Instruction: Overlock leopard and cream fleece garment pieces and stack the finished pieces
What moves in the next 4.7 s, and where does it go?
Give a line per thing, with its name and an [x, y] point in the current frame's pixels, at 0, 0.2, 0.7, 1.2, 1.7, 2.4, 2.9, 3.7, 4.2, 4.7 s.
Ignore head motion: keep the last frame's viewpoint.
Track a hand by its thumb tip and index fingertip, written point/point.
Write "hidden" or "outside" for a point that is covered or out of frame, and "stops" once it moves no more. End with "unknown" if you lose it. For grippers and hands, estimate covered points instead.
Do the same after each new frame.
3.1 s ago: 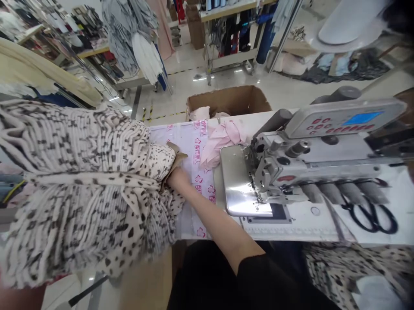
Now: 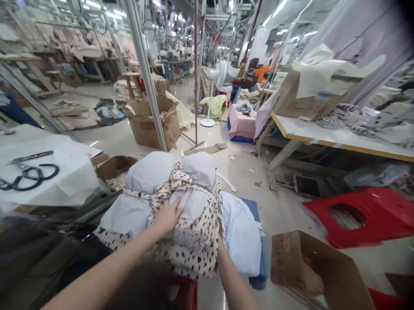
bundle of leopard-print fleece pieces: [191, 211] [190, 216] [182, 221] [180, 225] [180, 226] [177, 232] [179, 231] [177, 233] [166, 237] [167, 236]
leopard-print fabric tie strip: [180, 183] [180, 183] [171, 190] [171, 197] [175, 200] [175, 201] [176, 205] [170, 219] [163, 230] [162, 226]
left hand: [182, 212]/[180, 202] [180, 215]/[178, 204] [170, 231]/[169, 217] [178, 235]/[181, 225] [178, 253]/[184, 236] [179, 252]/[183, 234] [183, 214]/[181, 206] [166, 246]/[163, 257] [173, 284]/[175, 290] [161, 219]/[168, 217]

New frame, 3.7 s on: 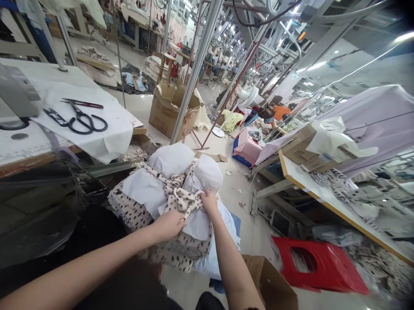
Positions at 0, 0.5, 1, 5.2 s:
left hand: [184, 223]/[179, 230] [189, 252]/[186, 258] [191, 201]/[192, 201] unknown
right hand: [202, 193]/[202, 195] [193, 190]/[195, 196] [185, 228]/[188, 231] unknown

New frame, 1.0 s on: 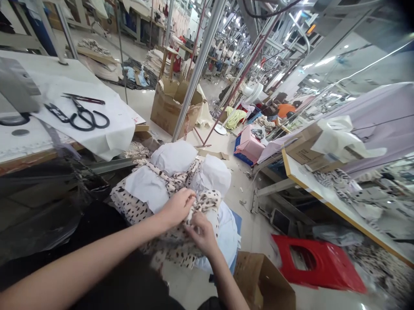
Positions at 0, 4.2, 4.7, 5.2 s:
bundle of leopard-print fleece pieces: [194, 215] hidden hidden [184, 227]
leopard-print fabric tie strip: [197, 207] hidden hidden [188, 199]

